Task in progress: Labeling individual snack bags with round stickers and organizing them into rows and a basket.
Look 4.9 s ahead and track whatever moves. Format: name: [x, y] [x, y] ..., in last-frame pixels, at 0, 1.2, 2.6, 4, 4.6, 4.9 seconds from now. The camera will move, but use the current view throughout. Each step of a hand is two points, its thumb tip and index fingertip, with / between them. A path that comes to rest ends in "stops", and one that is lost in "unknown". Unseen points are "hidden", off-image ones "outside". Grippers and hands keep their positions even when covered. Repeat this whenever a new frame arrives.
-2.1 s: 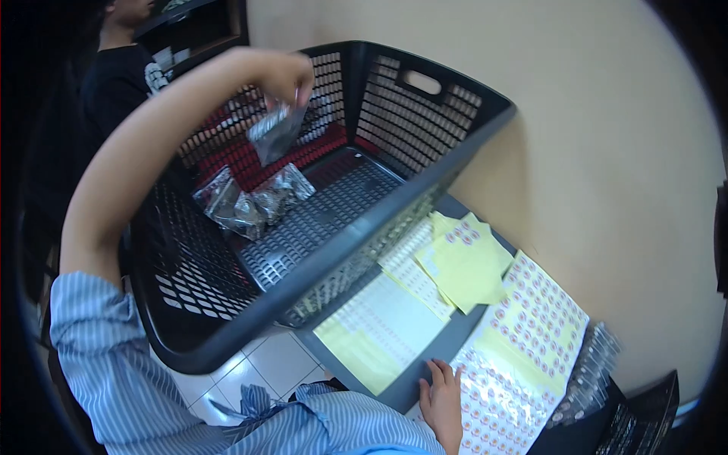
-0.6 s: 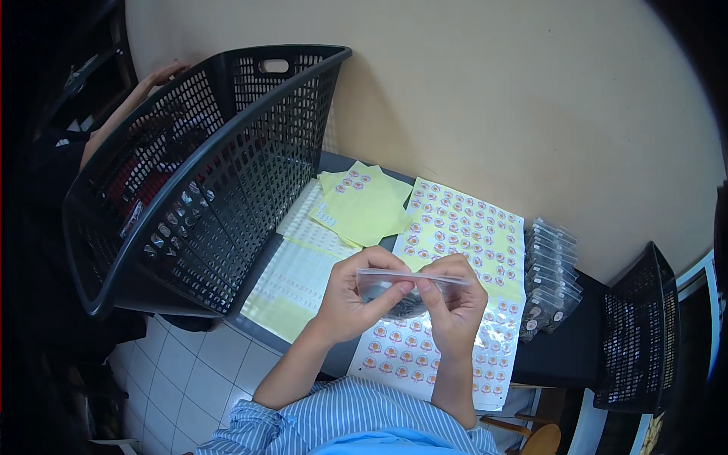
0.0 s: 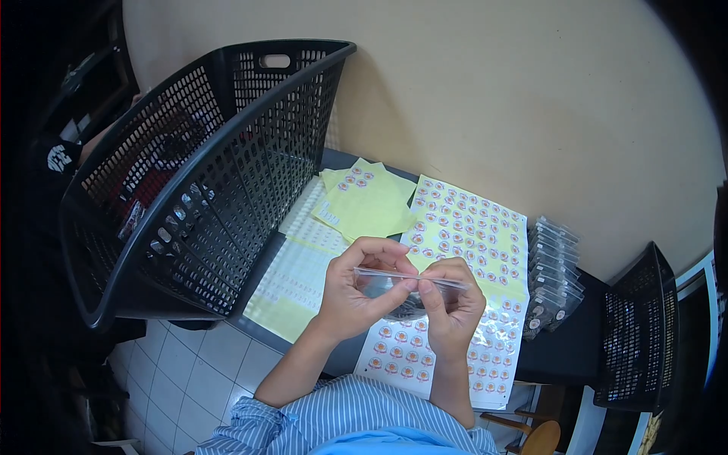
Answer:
clear zip bag of spiral snacks (first): [404, 296] [372, 302] [322, 272] [333, 227] [374, 230] [364, 228]
round logo sticker: [344, 187] [344, 187] [349, 188] [369, 236] [393, 273] [396, 272]
left hand: [412, 284]/[399, 253] [335, 269]/[326, 220] [305, 259]/[324, 253] [334, 250]/[338, 243] [379, 268]/[381, 265] [371, 263]/[374, 251]
right hand: [416, 284]/[424, 277] [421, 286]/[398, 282] [348, 195]/[355, 186] [380, 238]/[387, 235] [401, 275]/[409, 271] [405, 274]/[411, 271]

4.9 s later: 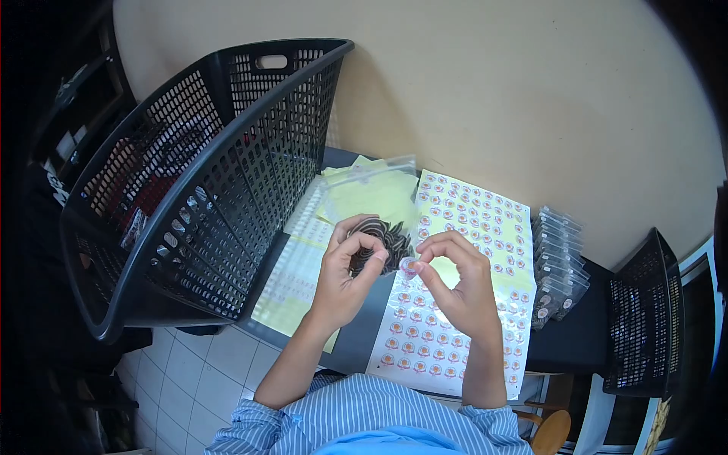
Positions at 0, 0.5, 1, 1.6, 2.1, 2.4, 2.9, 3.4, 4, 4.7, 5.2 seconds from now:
clear zip bag of spiral snacks (first): [373, 224] [380, 247] [374, 247] [376, 248] [368, 246] [365, 245] [378, 264] [287, 229] [324, 258] [319, 271] [321, 266]
round logo sticker: [408, 266] [402, 260] [394, 262] [391, 257] [380, 260] [370, 259] [382, 273] [293, 240] [322, 258] [316, 274] [319, 269]
left hand: [381, 259]/[384, 246] [396, 276]/[326, 228] [399, 278]/[370, 232] [399, 279]/[376, 237] [372, 262]/[370, 240] [359, 253]/[364, 239] [373, 265]/[379, 253] [296, 244]/[288, 216] [321, 258]/[324, 247] [317, 274]/[320, 258] [320, 268]/[323, 254]
right hand: [417, 268]/[422, 264] [400, 264]/[404, 271] [395, 265]/[400, 276] [389, 262]/[398, 273] [377, 264]/[389, 276] [378, 264]/[400, 276] [390, 266]/[428, 244] [324, 306]/[333, 266] [309, 357]/[304, 340] [311, 362]/[305, 354] [307, 368]/[305, 365]

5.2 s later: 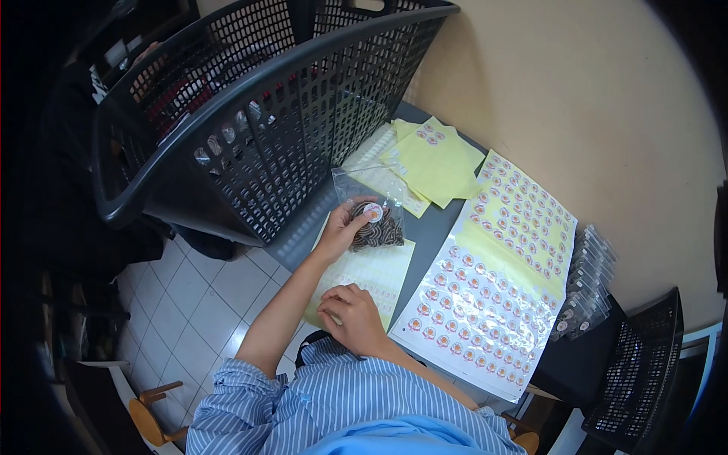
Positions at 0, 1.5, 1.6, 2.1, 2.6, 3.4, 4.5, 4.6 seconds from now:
clear zip bag of spiral snacks (first): [371, 212] [470, 215] [472, 215] [477, 217] [480, 222] [523, 277] [584, 333] [584, 332]
round logo sticker: [372, 213] [479, 243] [480, 243] [482, 244] [486, 246] [531, 283] [582, 335] [582, 335]
small white label (first): hidden [441, 223] [439, 223] [436, 224] [441, 224] [467, 237] [574, 313] [574, 312]
left hand: [370, 214]/[376, 200] [445, 250]/[438, 202] [439, 246]/[435, 201] [433, 237]/[431, 199] [429, 237]/[440, 210] [466, 252]/[470, 215] [350, 251]/[351, 234] [350, 251]/[351, 235]
right hand: [327, 314]/[326, 310] [448, 228]/[450, 224] [446, 228]/[449, 227] [441, 229]/[448, 224] [446, 227]/[459, 223] [494, 290]/[522, 266] [558, 346]/[569, 343] [557, 346]/[570, 344]

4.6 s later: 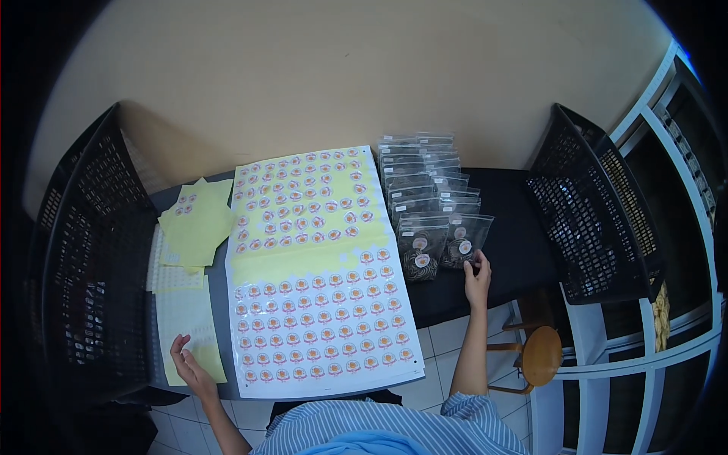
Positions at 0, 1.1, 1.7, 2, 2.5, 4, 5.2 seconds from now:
clear zip bag of spiral snacks (first): [464, 242] [449, 244] stops
clear zip bag of spiral snacks (second): hidden hidden [72, 348] [72, 348] [78, 346] [167, 293] [193, 318]
left hand: [182, 350]/[180, 336] [182, 411]/[165, 403] unknown
right hand: [464, 265]/[478, 251] [480, 271]/[497, 259] [221, 354]/[213, 319] [211, 347]/[212, 315] [219, 345]/[221, 317] [192, 285]/[203, 220] [180, 300]/[181, 292]

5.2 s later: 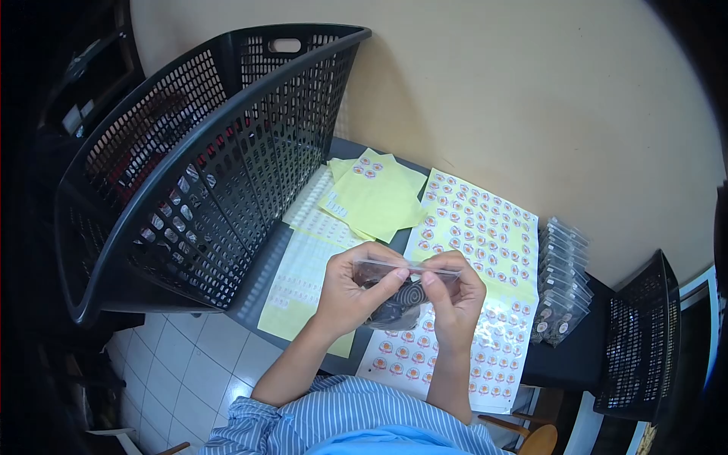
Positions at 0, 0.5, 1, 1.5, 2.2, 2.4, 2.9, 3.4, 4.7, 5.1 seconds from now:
clear zip bag of spiral snacks (second): [400, 293] [403, 299] [392, 294] [371, 270] [344, 229] [336, 243] [327, 260] [330, 263] [386, 281] [386, 280]
left hand: [402, 275]/[400, 269] [408, 281]/[392, 256] [371, 261]/[362, 210] [344, 273]/[331, 208] [331, 227]/[334, 214] [323, 238]/[327, 227] [310, 258]/[316, 246] [312, 261]/[314, 248] [389, 299]/[369, 257] [392, 302]/[368, 256]
right hand: [421, 275]/[427, 268] [415, 284]/[423, 279] [426, 274]/[416, 269] [427, 253]/[405, 243] [297, 328]/[289, 305] [296, 348]/[288, 327] [293, 356]/[289, 337] [292, 360]/[289, 355] [373, 283]/[377, 279] [366, 285]/[372, 282]

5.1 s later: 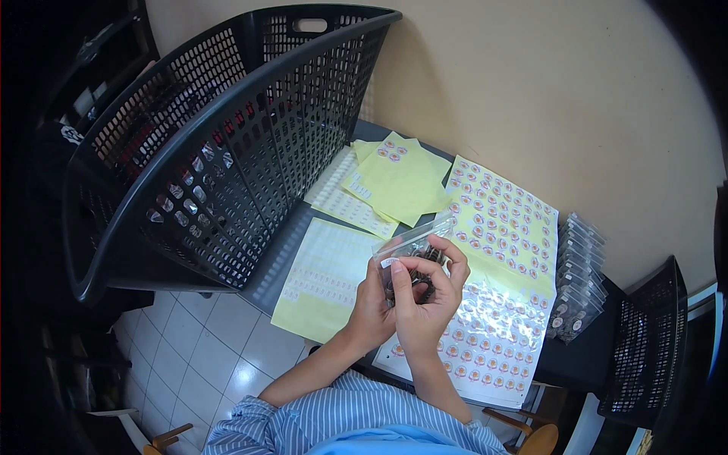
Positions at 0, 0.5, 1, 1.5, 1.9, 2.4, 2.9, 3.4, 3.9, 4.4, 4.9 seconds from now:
clear zip bag of spiral snacks (second): [412, 264] [413, 261] [415, 259] [420, 257] [421, 255] [478, 272] [595, 336] [582, 330] stops
small white label (second): [387, 263] [384, 264] [389, 260] [393, 259] [398, 256] [445, 254] [602, 320] [584, 317] stops
right hand: [393, 268]/[400, 265] [389, 270]/[398, 268] [392, 265]/[402, 265] [400, 261]/[420, 273] [395, 263]/[425, 271] [461, 306]/[472, 283] [575, 350]/[583, 344] [546, 347]/[578, 339] [543, 353]/[576, 348] [563, 345]/[591, 336] [567, 345]/[585, 309]

